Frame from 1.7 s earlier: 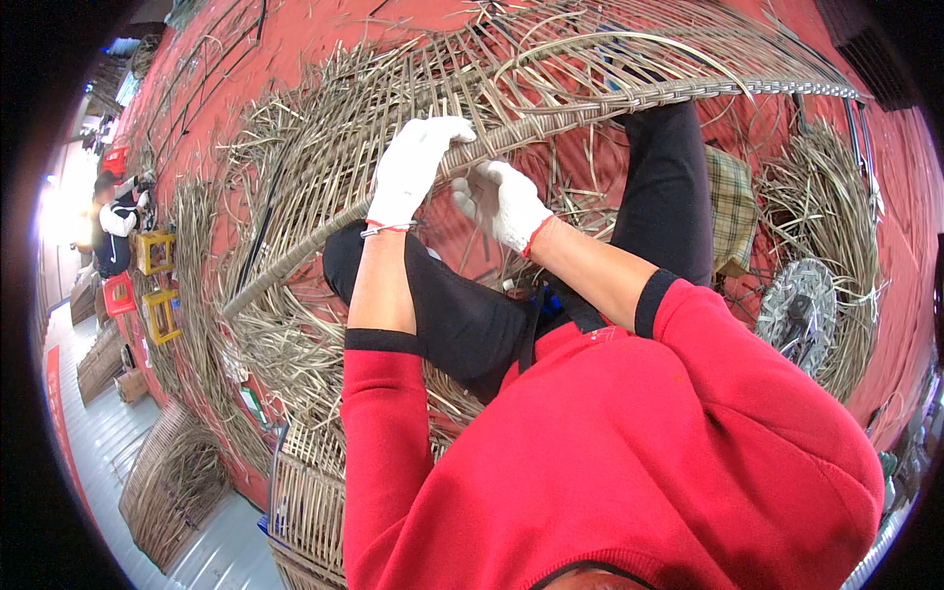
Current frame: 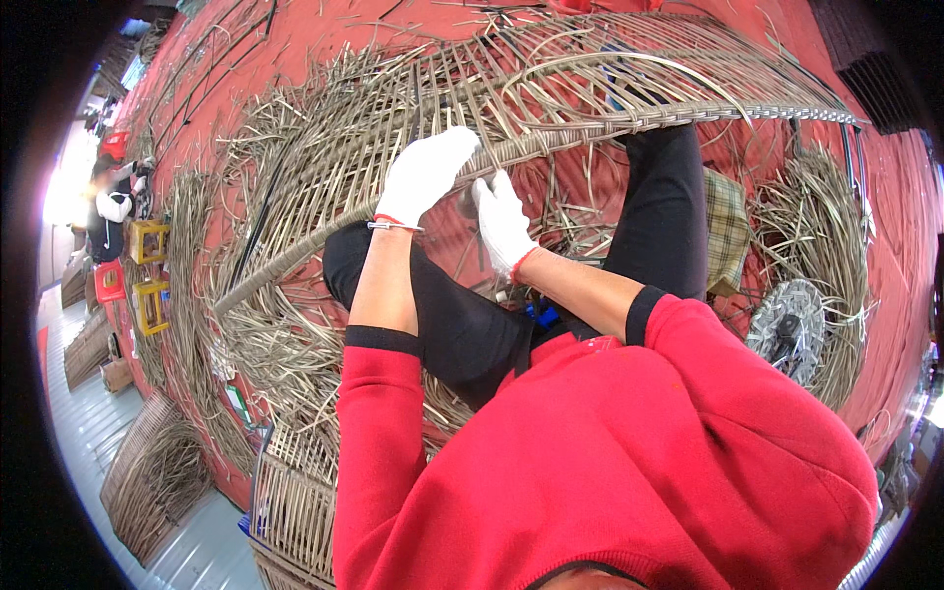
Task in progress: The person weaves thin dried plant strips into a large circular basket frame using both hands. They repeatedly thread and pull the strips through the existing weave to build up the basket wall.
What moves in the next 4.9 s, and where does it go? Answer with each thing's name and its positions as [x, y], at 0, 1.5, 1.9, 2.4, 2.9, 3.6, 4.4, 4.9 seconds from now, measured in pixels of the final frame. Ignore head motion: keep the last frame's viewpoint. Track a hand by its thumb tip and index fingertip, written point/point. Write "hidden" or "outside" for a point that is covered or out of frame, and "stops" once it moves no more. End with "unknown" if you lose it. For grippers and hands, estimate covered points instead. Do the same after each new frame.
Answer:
woven wicker panel: [487, 97] [464, 106] [470, 90] [491, 81] [502, 81] [528, 73] [509, 79] [494, 82]
left hand: [457, 153]/[468, 141] [484, 148]/[486, 140] [495, 148]/[492, 142] [513, 150]/[518, 130] [515, 154]/[519, 131] [536, 158]/[544, 147] [477, 157]/[470, 140] [544, 123]/[534, 120]
right hand: [477, 182]/[481, 180] [510, 163]/[501, 161] [506, 165]/[502, 156] [528, 153]/[516, 148] [520, 165]/[519, 174] [568, 155]/[564, 145] [562, 140]/[554, 125] [558, 120]/[557, 111]

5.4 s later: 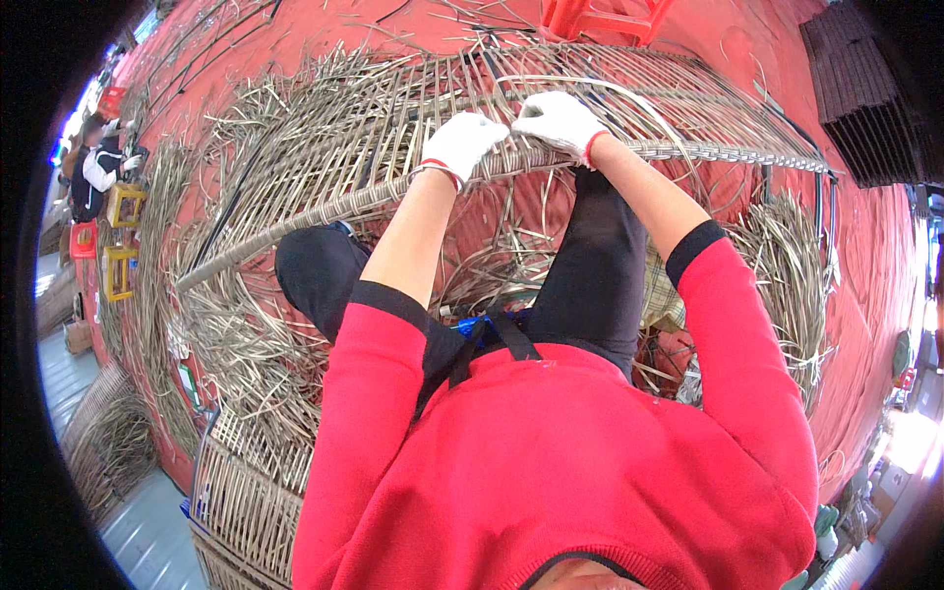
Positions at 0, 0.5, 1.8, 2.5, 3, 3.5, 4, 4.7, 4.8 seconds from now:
woven wicker panel: [465, 100] [466, 102] [438, 110] [400, 120] [385, 127] [391, 131] [386, 126] stops
long pale weaving strip: [590, 83] [590, 82] [533, 110] [512, 127] [466, 144] [491, 138] [471, 133] [429, 152] [442, 154]
left hand: [505, 133]/[498, 143] [495, 134]/[495, 127] [440, 131]/[430, 124] [426, 153]/[426, 157] [364, 123]/[359, 125] [386, 161]/[386, 161] [377, 145]/[364, 154] [346, 167]/[341, 169] [350, 177]/[345, 177]
right hand: [513, 129]/[524, 129] [507, 145]/[503, 141] [454, 134]/[456, 127] [440, 161]/[444, 161] [394, 160]/[403, 155] [419, 169]/[407, 175] [385, 159]/[391, 154] [348, 156]/[358, 154] [350, 177]/[360, 173]

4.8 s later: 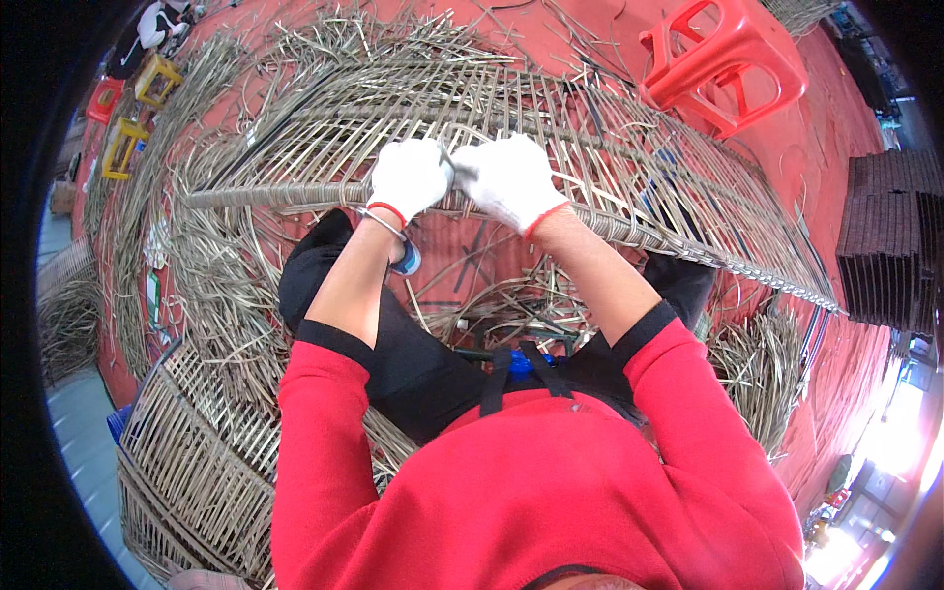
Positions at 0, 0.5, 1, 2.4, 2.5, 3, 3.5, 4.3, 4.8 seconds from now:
woven wicker panel: [509, 130] [532, 135] [579, 135] [573, 139] [566, 131] [550, 129] [557, 136] [583, 136] [568, 140]
long pale weaving strip: [605, 209] [589, 202] [580, 207] [479, 186] [498, 182] [493, 182] [501, 182] [522, 178] [503, 180]
left hand: [443, 162]/[434, 158] [442, 153]/[435, 157] [415, 156]/[408, 152] [347, 218]/[347, 261] [344, 218]/[344, 261] [327, 234]/[340, 277] [302, 240]/[326, 281] [303, 234]/[323, 273] [307, 234]/[327, 275]
right hand: [460, 168]/[468, 167] [455, 182]/[448, 178] [455, 181]/[460, 173] [489, 228]/[495, 200] [511, 227]/[517, 193] [525, 229]/[531, 216] [570, 238]/[576, 231] [614, 242]/[624, 231] [542, 228]/[547, 217]

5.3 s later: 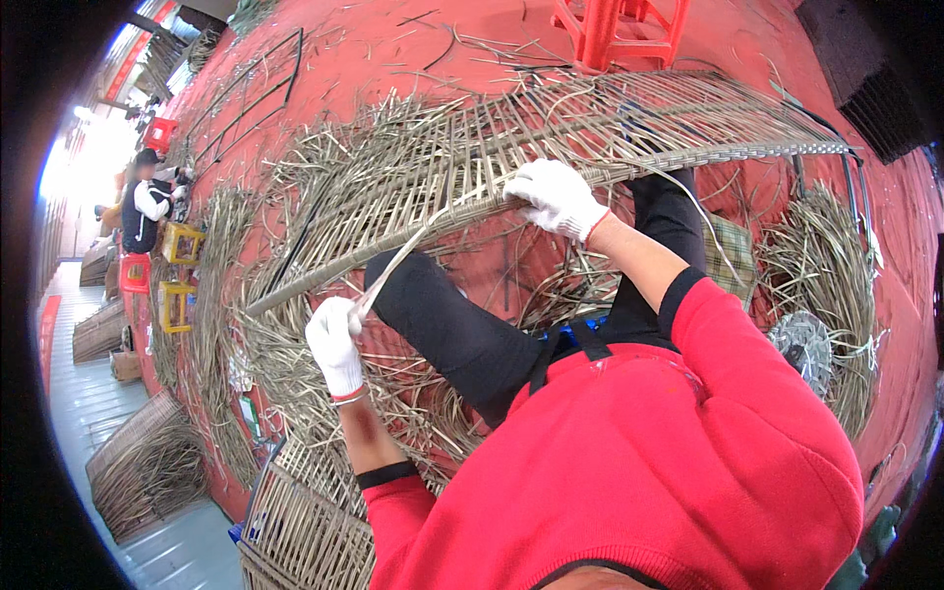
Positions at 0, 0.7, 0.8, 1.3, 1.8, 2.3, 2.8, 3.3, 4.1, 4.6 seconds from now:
woven wicker panel: [501, 142] [500, 139] [495, 138] [509, 132] [509, 132] [509, 132] [510, 136] [509, 138] [520, 134] [538, 122]
long pale weaving strip: [440, 215] [408, 235] [403, 239] [376, 246] [443, 374] [331, 293] [308, 319] [291, 334] hidden hidden
left hand: [341, 296]/[355, 306] [269, 241]/[291, 221] [277, 236]/[321, 221] [365, 264]/[348, 270] [385, 231]/[372, 240] [150, 453]/[147, 439] [148, 522]/[129, 506] [142, 520]/[138, 502] [535, 216]/[528, 189] [525, 212]/[526, 201]
right hand: [521, 215]/[509, 193] [508, 215]/[507, 194] [503, 214]/[503, 194] [409, 237]/[404, 225] [338, 333]/[333, 313] [505, 235]/[491, 214] [623, 181]/[616, 167] [617, 182]/[614, 167] [583, 195]/[578, 184] [568, 197]/[568, 192]

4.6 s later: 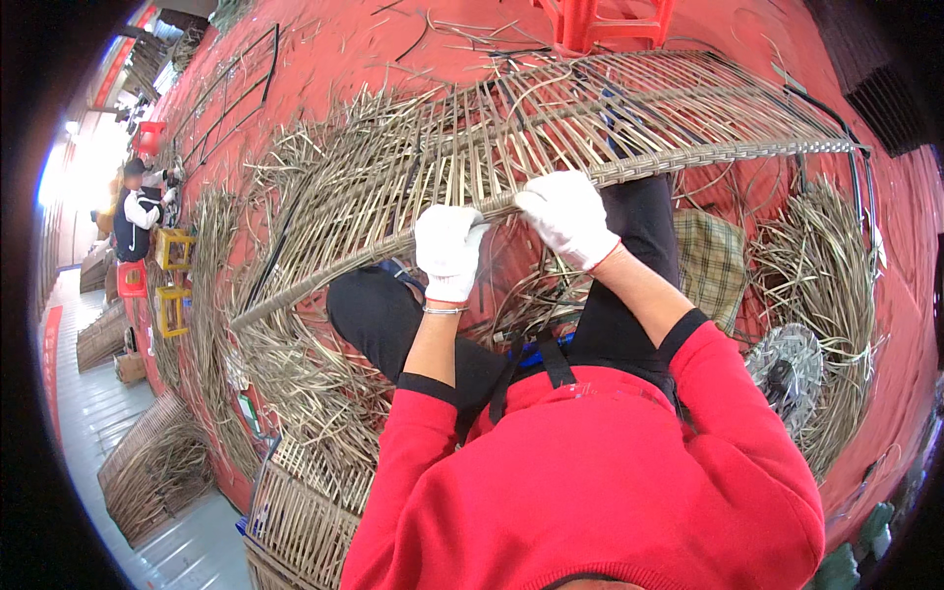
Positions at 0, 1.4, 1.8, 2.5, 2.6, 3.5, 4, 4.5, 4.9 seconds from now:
woven wicker panel: [487, 130] [464, 148] [447, 149] [453, 153] [451, 155] [471, 146] [458, 153] [444, 159] [429, 168]
thin tan weaving strip: hidden hidden [511, 95] [494, 119] [494, 119] [499, 119] [492, 122] [468, 142] [446, 153]
left hand: [479, 228]/[478, 218] [528, 183]/[527, 176] [526, 164]/[518, 163] [499, 178]/[494, 181] [493, 182]/[487, 184] [492, 177]/[489, 177] [435, 160]/[418, 167] [464, 194]/[464, 195] [393, 158]/[386, 158]
right hand: [522, 214]/[522, 208] [548, 156]/[557, 158] [540, 154]/[541, 150] [513, 185]/[521, 181] [513, 173]/[522, 171] [505, 183]/[506, 181] [478, 183]/[488, 181] [472, 198]/[479, 198] [432, 200]/[444, 203]

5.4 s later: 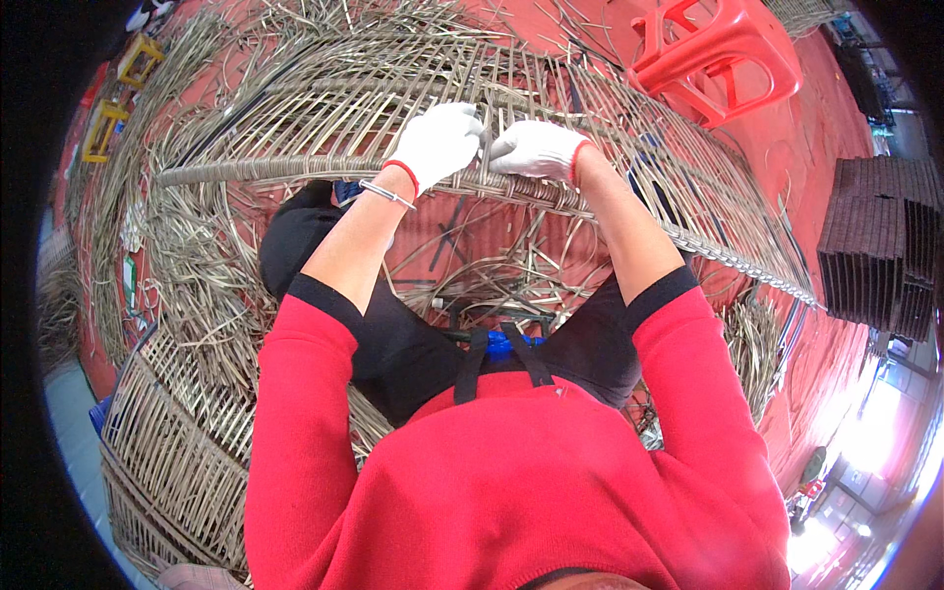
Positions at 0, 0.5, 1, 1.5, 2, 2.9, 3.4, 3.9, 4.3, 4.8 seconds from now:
woven wicker panel: [494, 103] [555, 119] [545, 120] [537, 126] [551, 128] [561, 124] [588, 124] [611, 141] [612, 145] [620, 150]
thin tan weaving strip: [490, 136] [514, 114] [489, 165] [479, 177] [477, 175] [487, 175] [468, 167] stops
left hand: [473, 142]/[474, 141] [464, 152]/[463, 141] [438, 174]/[439, 197] [402, 218]/[409, 238] [408, 232]/[405, 258] [406, 268]/[400, 298] [299, 180]/[279, 164] [583, 219]/[596, 203] [575, 210]/[592, 197] [567, 210]/[588, 190]
right hand: [492, 170]/[493, 169] [519, 180]/[524, 153] [535, 212]/[551, 177] [536, 210]/[550, 181] [566, 211]/[572, 184] [586, 226]/[604, 207] [625, 229]/[644, 210] [620, 227]/[631, 214] [618, 218]/[619, 204] [620, 220]/[623, 210]

